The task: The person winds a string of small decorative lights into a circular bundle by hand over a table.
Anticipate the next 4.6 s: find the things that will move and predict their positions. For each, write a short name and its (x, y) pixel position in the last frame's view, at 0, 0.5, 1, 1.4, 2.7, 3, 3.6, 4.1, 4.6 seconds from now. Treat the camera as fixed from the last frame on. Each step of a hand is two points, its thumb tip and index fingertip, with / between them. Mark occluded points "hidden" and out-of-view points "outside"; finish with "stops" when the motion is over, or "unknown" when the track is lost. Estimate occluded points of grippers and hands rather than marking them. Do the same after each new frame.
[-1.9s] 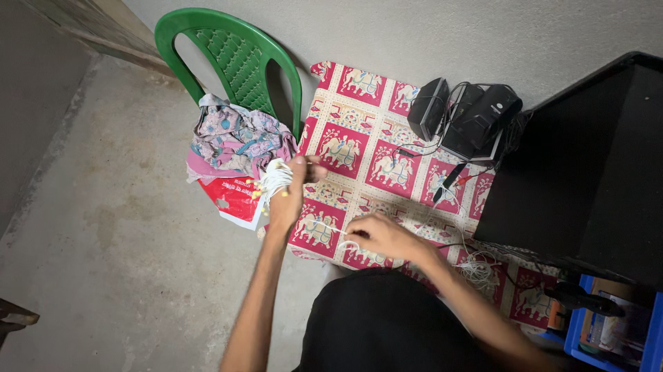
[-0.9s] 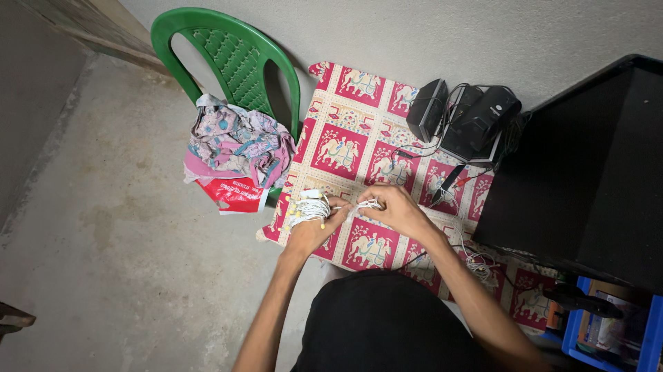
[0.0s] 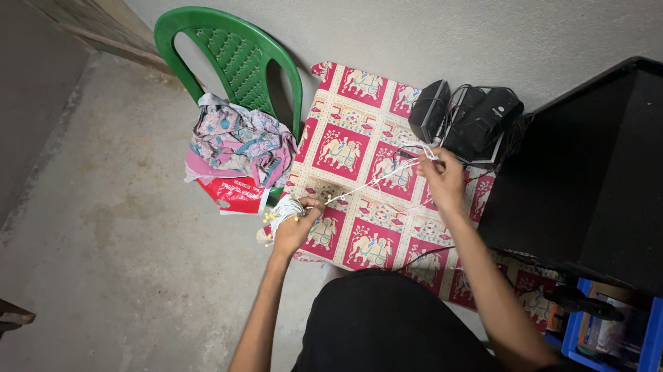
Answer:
white string of decorative lights: (287, 212) (304, 218) (322, 240) (341, 223) (307, 207) (297, 205) (308, 210) (301, 210) (308, 212)
left hand: (321, 206)/(320, 209) (329, 215)/(334, 220) (332, 213)/(344, 233) (350, 200)/(354, 213) (336, 201)/(340, 216) (330, 199)/(338, 208) (339, 213)/(335, 208) (340, 207)/(336, 201) (345, 205)/(338, 200)
right hand: (423, 154)/(421, 155) (397, 165)/(398, 141) (353, 192)/(356, 192) (346, 195)/(345, 193) (378, 193)/(377, 199) (394, 192)/(393, 188) (386, 186)/(381, 183) (404, 164)/(405, 175) (367, 200)/(363, 199)

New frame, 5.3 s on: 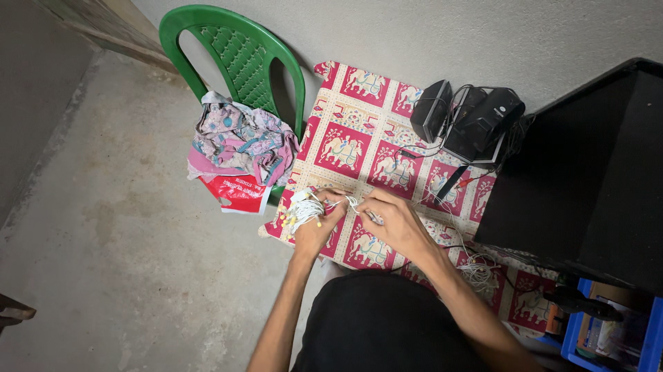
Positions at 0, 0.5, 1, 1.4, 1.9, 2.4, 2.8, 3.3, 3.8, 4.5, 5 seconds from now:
white string of decorative lights: (306, 209) (312, 216) (314, 216) (314, 212) (311, 214) (287, 212) (318, 215) (363, 237) (310, 189) (343, 232) (307, 181)
left hand: (346, 204)/(339, 203) (355, 209)/(349, 206) (352, 209)/(346, 207) (354, 204)/(350, 199) (345, 211)/(340, 206) (323, 210)/(321, 212) (344, 212)/(341, 224) (388, 230)/(383, 243) (307, 156)/(338, 174) (366, 216)/(355, 242) (308, 153)/(333, 164)
right hand: (365, 218)/(360, 209) (366, 199)/(361, 197) (370, 193)/(365, 192) (380, 185)/(377, 180) (376, 194)/(372, 192) (439, 154)/(431, 158) (360, 198)/(349, 197) (364, 180)/(361, 177) (355, 239)/(369, 247) (370, 178)/(365, 184) (344, 237)/(355, 242)

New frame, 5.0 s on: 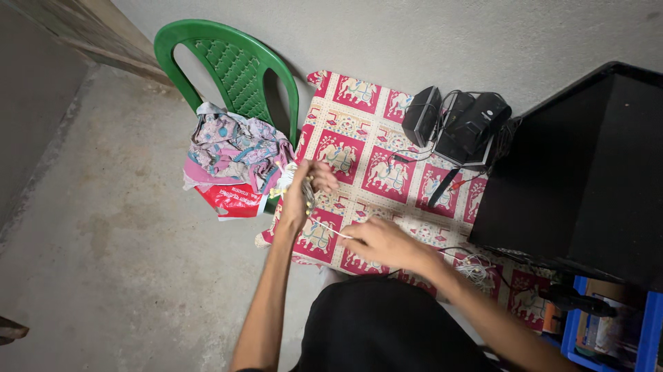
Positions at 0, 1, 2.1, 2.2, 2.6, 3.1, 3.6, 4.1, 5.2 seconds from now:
white string of decorative lights: (301, 187) (319, 197) (320, 194) (301, 187) (330, 201) (348, 235) (334, 208) (317, 194) (273, 191)
left hand: (302, 159)/(327, 170) (318, 162)/(351, 179) (291, 160)/(315, 167) (269, 155)/(296, 152) (351, 185)/(364, 214) (346, 200)/(382, 245) (308, 169)/(361, 188) (338, 188)/(340, 214) (301, 185)/(293, 190)
right hand: (340, 241)/(351, 246) (352, 227)/(356, 228) (351, 224)/(355, 232) (355, 232)/(359, 236) (372, 202)/(369, 202) (367, 196)/(367, 190) (347, 219)/(344, 222) (360, 227)/(352, 211) (407, 164)/(402, 164)

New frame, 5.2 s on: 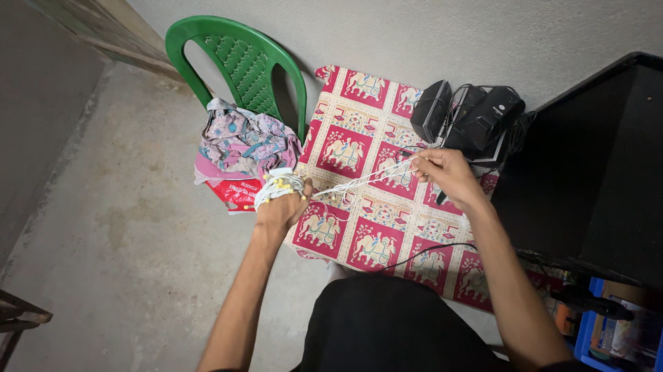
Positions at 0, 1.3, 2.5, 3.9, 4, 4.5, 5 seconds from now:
white string of decorative lights: (281, 187) (305, 192) (306, 201) (312, 219) (311, 217) (331, 239) (328, 194)
left hand: (309, 182)/(301, 187) (329, 181)/(333, 198) (328, 197)/(323, 191) (328, 233)/(331, 244) (331, 217)/(333, 231) (332, 195)/(365, 251) (284, 158)/(358, 177)
right hand: (416, 162)/(411, 163) (423, 187)/(416, 191) (379, 185)/(377, 186) (343, 223)/(339, 213) (350, 225)/(347, 228) (362, 163)/(367, 162) (343, 209)/(340, 201)

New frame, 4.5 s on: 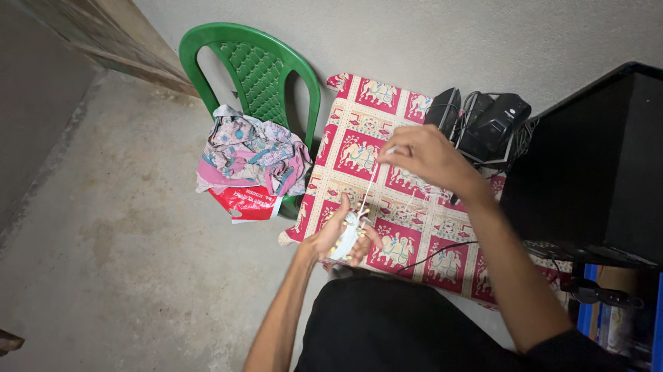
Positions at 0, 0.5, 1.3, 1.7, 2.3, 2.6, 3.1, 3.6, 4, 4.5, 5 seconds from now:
white string of decorative lights: (347, 237) (340, 193) (362, 220) (325, 182) (352, 227) (361, 224) (312, 171) (358, 222) (315, 174) (345, 218) (344, 216)
left hand: (345, 194)/(378, 248) (303, 156)/(376, 174) (343, 175)/(398, 237) (295, 154)/(357, 156) (348, 187)/(385, 241) (347, 177)/(404, 247) (290, 147)/(341, 151) (345, 178)/(393, 245) (277, 148)/(343, 145) (340, 178)/(376, 228) (322, 175)/(380, 228)
right hand: (380, 160)/(383, 160) (352, 209)/(348, 202) (367, 174)/(365, 174) (353, 239)/(355, 238) (393, 160)/(394, 161) (367, 182)/(365, 181) (365, 220)/(365, 224) (369, 174)/(368, 173) (348, 230)/(343, 231) (377, 178)/(380, 179) (354, 217)/(353, 209)

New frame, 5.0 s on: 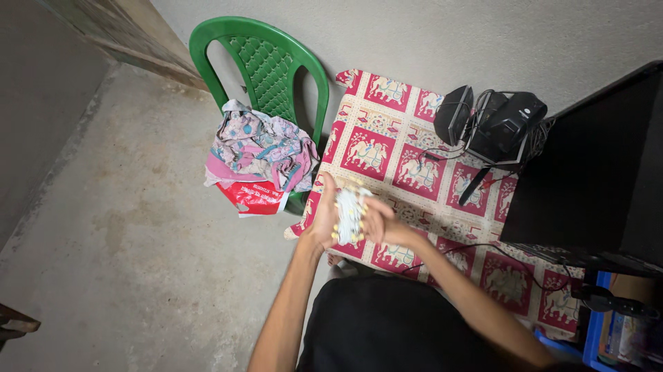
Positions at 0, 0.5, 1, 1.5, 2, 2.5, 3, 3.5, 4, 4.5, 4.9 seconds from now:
white string of decorative lights: (349, 215) (324, 199) (337, 211) (334, 210) (339, 215) (344, 214) (348, 213) (352, 211) (353, 212) stops
left hand: (328, 173)/(385, 228) (281, 177)/(332, 159) (297, 185)/(346, 168) (301, 191)/(342, 171) (310, 188)/(344, 173) (320, 186)/(352, 176) (326, 189)/(352, 175) (341, 191)/(355, 183) (350, 194)/(355, 186) (380, 205)/(388, 206) (393, 209)/(391, 219)
right hand: (360, 216)/(358, 208) (353, 220)/(351, 212) (350, 226)/(354, 211) (349, 230)/(343, 205) (348, 235)/(346, 209) (350, 234)/(350, 211) (353, 233)/(355, 211) (357, 224)/(359, 206) (359, 225)/(361, 207) (374, 224)/(374, 203) (374, 225)/(377, 204)

